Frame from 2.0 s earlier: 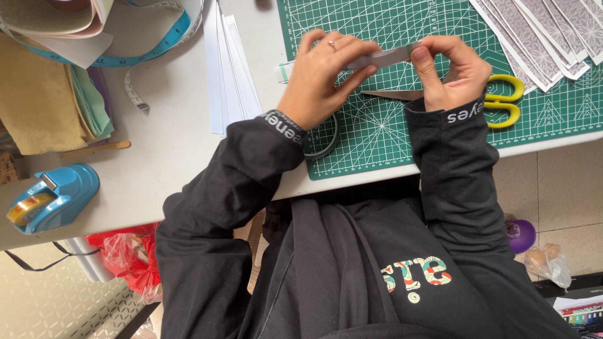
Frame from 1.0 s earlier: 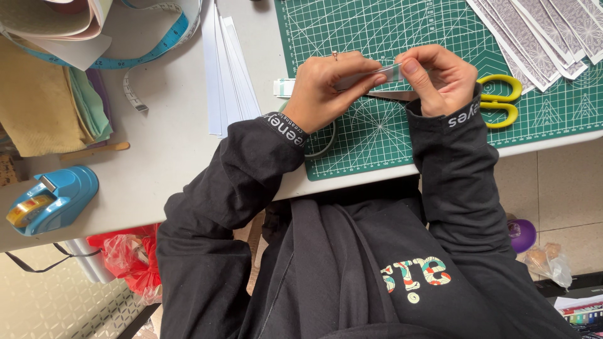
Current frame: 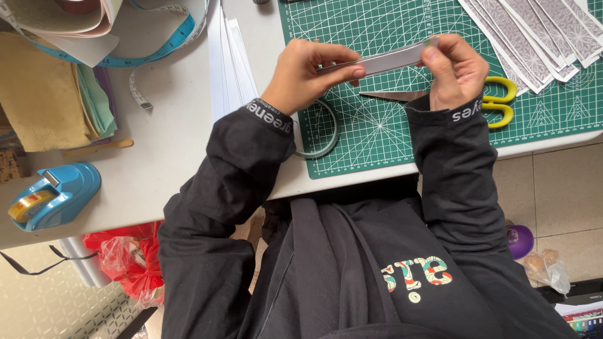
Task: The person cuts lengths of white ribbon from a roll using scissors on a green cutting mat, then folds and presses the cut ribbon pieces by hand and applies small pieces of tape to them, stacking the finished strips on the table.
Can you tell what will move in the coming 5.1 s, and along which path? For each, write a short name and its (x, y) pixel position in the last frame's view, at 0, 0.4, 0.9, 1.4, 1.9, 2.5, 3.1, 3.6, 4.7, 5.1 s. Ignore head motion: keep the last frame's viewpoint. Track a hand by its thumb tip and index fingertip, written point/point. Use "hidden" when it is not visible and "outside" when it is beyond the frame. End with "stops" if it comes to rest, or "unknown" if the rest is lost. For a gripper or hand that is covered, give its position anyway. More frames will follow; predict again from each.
taped layered white strip: (366, 66) (341, 72) (331, 82) (332, 92) (332, 94) (332, 92) (337, 91) (351, 90) (338, 84) (341, 86)
left hand: (362, 71)/(364, 62) (352, 88)/(367, 60) (369, 96)/(378, 82) (362, 91)/(375, 77) (368, 93)/(376, 80) (364, 86)/(370, 77) (372, 94)/(375, 75) (364, 94)/(368, 86) (373, 73)/(379, 68) (375, 77)/(380, 70)
right hand: (428, 49)/(421, 48) (388, 73)/(397, 64) (392, 89)/(395, 83) (375, 102)/(389, 79) (378, 97)/(387, 87) (375, 99)/(388, 87) (388, 73)/(403, 58) (384, 79)/(412, 45) (386, 70)/(396, 65) (387, 68)/(400, 66)

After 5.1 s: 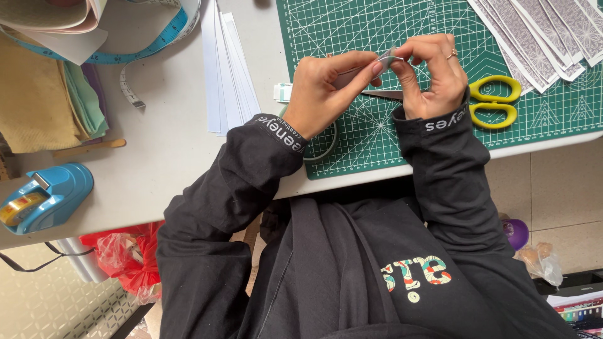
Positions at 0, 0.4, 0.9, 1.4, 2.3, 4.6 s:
taped layered white strip: (340, 80) (338, 82) (338, 80) (324, 77) (367, 57) outside
left hand: (376, 70)/(381, 63) (374, 74)/(378, 64) (373, 73)/(377, 62) (366, 80)/(364, 73) (343, 69)/(347, 51) outside
right hand: (388, 60)/(402, 58) (391, 68)/(402, 57) (393, 65)/(404, 53) (379, 72)/(387, 66) (429, 36)/(430, 40) outside

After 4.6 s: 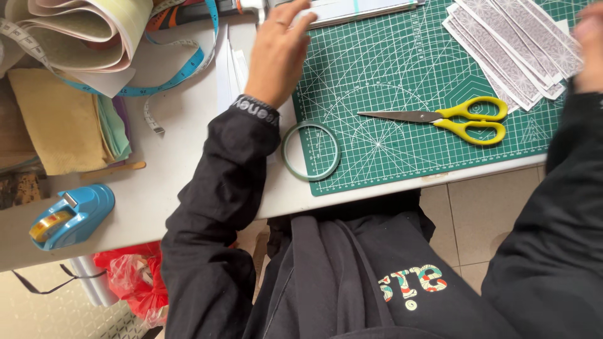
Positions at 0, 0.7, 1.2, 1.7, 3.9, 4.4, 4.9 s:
grey patterned strip: hidden (531, 34) (541, 30) (451, 45) (367, 103) stops
plain white strip: hidden hidden hidden hidden (202, 77) (402, 93) (362, 102)
left hand: (310, 32)/(319, 4) (342, 31)/outside (356, 25)/outside (336, 25)/outside (197, 110)/(186, 104) (337, 100)/(366, 83) (315, 110)/(328, 95)
right hand: (539, 28)/(551, 5) (552, 64)/(545, 48) (589, 60)/(582, 44) (527, 69)/(517, 54) outside/(572, 184) (456, 79)/(418, 52) (420, 88)/(426, 81)

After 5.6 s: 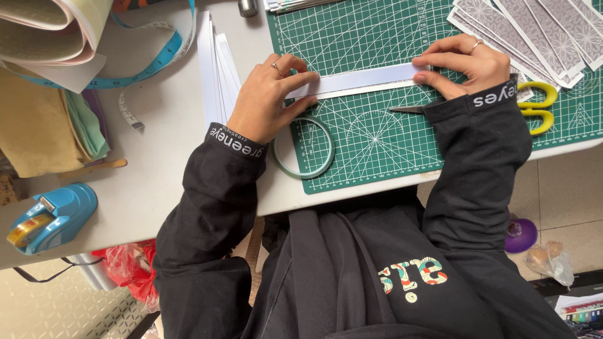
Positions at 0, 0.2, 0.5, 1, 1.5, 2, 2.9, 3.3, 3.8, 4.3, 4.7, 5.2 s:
green tape roll: (303, 147) (303, 147) (303, 147) (303, 147) (303, 147) (303, 147) (303, 147) (303, 147) (303, 147) (304, 143) (320, 139) (359, 156)
left hand: (314, 100)/(316, 77) (314, 100)/(316, 79) (312, 99)/(314, 83) (306, 90)/(311, 77) (307, 94)/(310, 86) (307, 94)/(309, 86) (306, 91)/(309, 82) (307, 92)/(309, 83) (298, 81)/(305, 73) (287, 136)/(276, 115) (300, 132)/(300, 117) (339, 154)/(342, 137)
right hand: (416, 78)/(420, 62) (422, 74)/(422, 60) (426, 74)/(426, 61) (431, 74)/(432, 63) (432, 74)/(430, 63) (433, 74)/(430, 64) (435, 74)/(434, 63) (437, 74)/(435, 63) (439, 72)/(436, 57) (484, 47)/(473, 38) (395, 125)/(400, 98) (374, 149)/(373, 137)

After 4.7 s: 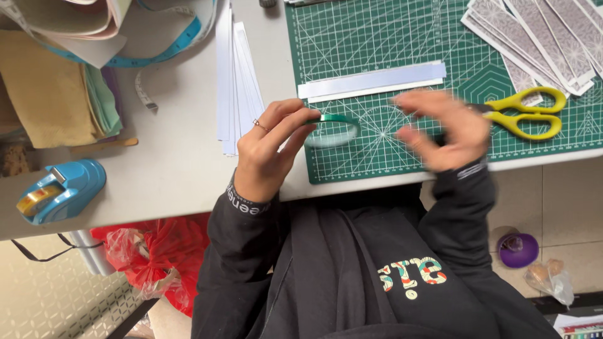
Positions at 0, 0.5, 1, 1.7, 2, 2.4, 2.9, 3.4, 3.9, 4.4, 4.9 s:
green tape roll: (331, 131) (364, 148) (353, 150) (360, 149) (364, 150) stops
left hand: (310, 127)/(311, 111) (347, 150)/(351, 132) (326, 154)/(336, 111) (383, 169)/(388, 125) (382, 171)/(389, 130) (383, 169)/(390, 130) (383, 169)/(390, 132) (383, 169)/(390, 132) (382, 170)/(389, 133) (382, 171)/(383, 119) (385, 171)/(377, 109)
right hand: (403, 125)/(410, 99) (382, 146)/(382, 134) (446, 114)/(450, 113) (395, 65)/(402, 57) (383, 69)/(385, 58) (380, 68)/(383, 56) (380, 68)/(384, 53) (386, 61)/(387, 48) (387, 76)/(390, 54) (385, 81)/(387, 68) (379, 82)/(385, 76)

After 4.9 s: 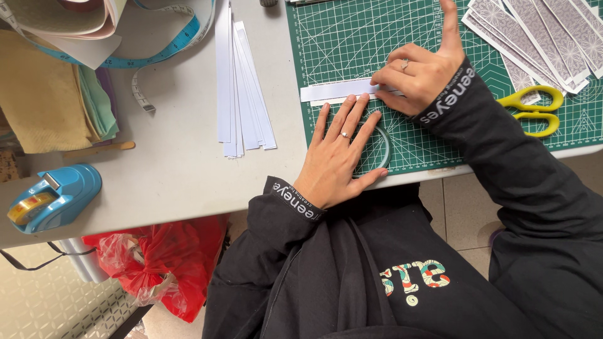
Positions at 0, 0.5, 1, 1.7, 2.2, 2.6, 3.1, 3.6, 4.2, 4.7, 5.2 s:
yellow-handled scissors: (505, 107) (505, 107) (490, 110) (473, 106) (481, 104) (495, 107) stops
left hand: (386, 171)/(377, 109) (386, 169)/(374, 105) (385, 169)/(370, 108) (387, 168)/(374, 107) (387, 168)/(379, 112) (387, 168)/(380, 115) (389, 166)/(379, 112) (390, 167)/(374, 109) (392, 168)/(369, 116) (389, 170)/(368, 119) (385, 172)/(361, 158)
right hand: (377, 82)/(383, 76) (395, 75)/(392, 66) (537, 133)/(539, 117) (505, 110)/(528, 94) (517, 101)/(528, 88) (512, 109)/(515, 93) (390, 93)/(395, 88) (392, 93)/(396, 89) (388, 108)/(377, 103) (389, 121)/(383, 111) (404, 146)/(397, 120)

